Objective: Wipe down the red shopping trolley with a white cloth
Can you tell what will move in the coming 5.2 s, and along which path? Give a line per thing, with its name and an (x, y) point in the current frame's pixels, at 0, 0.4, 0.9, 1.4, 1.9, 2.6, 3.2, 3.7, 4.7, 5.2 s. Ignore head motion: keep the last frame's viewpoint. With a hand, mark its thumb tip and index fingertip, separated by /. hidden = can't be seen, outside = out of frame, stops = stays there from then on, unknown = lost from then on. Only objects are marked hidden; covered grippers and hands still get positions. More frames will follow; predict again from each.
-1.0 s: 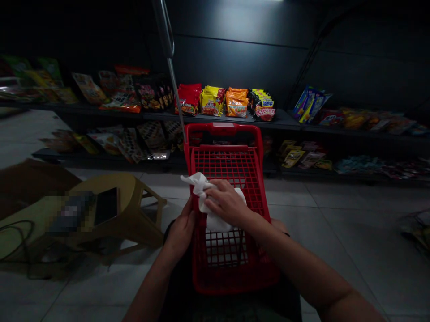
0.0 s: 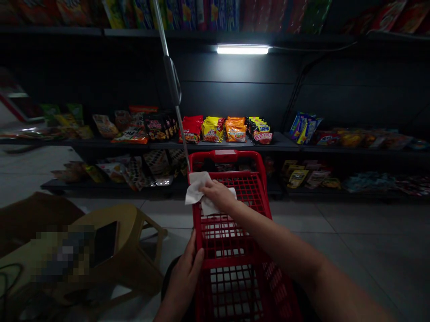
white cloth: (205, 192) (209, 181) (253, 181) (218, 177) (259, 183) (231, 220) (197, 194) (214, 172) (248, 243) (246, 248)
left hand: (200, 249)/(196, 232) (199, 248)/(196, 230) (200, 246)/(197, 229) (198, 249)/(193, 231) (202, 247)/(196, 229) (200, 249)/(196, 231) (198, 251)/(195, 231) (200, 248)/(196, 229) (203, 247)/(197, 229) (218, 258)/(235, 240)
right hand: (203, 200)/(196, 197) (208, 179)/(203, 174) (252, 175)/(250, 174) (223, 182)/(215, 180) (258, 190)/(254, 188) (238, 237)/(227, 233) (196, 202)/(191, 204) (216, 177)/(210, 175) (263, 260)/(249, 250) (261, 267)/(250, 258)

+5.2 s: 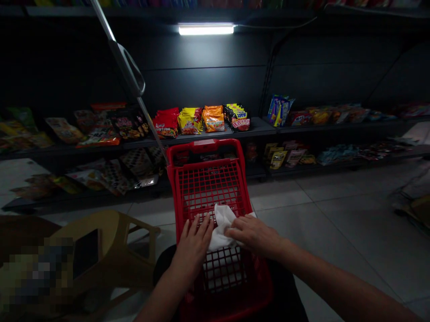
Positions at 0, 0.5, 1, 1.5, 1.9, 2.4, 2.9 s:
white cloth: (224, 227) (233, 176) (233, 184) (221, 212) (226, 175) (217, 155) (225, 160)
right hand: (237, 240)/(228, 235) (239, 185)/(236, 179) (240, 186)/(238, 183) (231, 219)/(226, 217) (230, 188)/(228, 178) (221, 163)/(216, 157) (230, 164)/(229, 164)

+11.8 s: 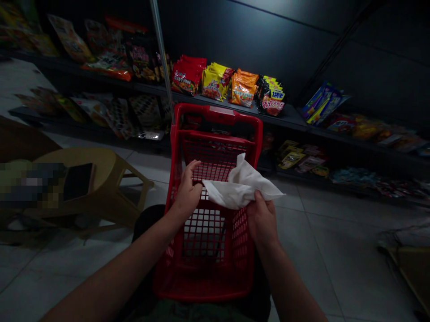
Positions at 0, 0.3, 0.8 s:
white cloth: (241, 186) (227, 196) (220, 200)
left hand: (205, 184)/(206, 165) (223, 196)/(222, 198) (210, 181)/(214, 174)
right hand: (256, 190)/(255, 181) (244, 190)/(238, 178) (229, 202)/(224, 208)

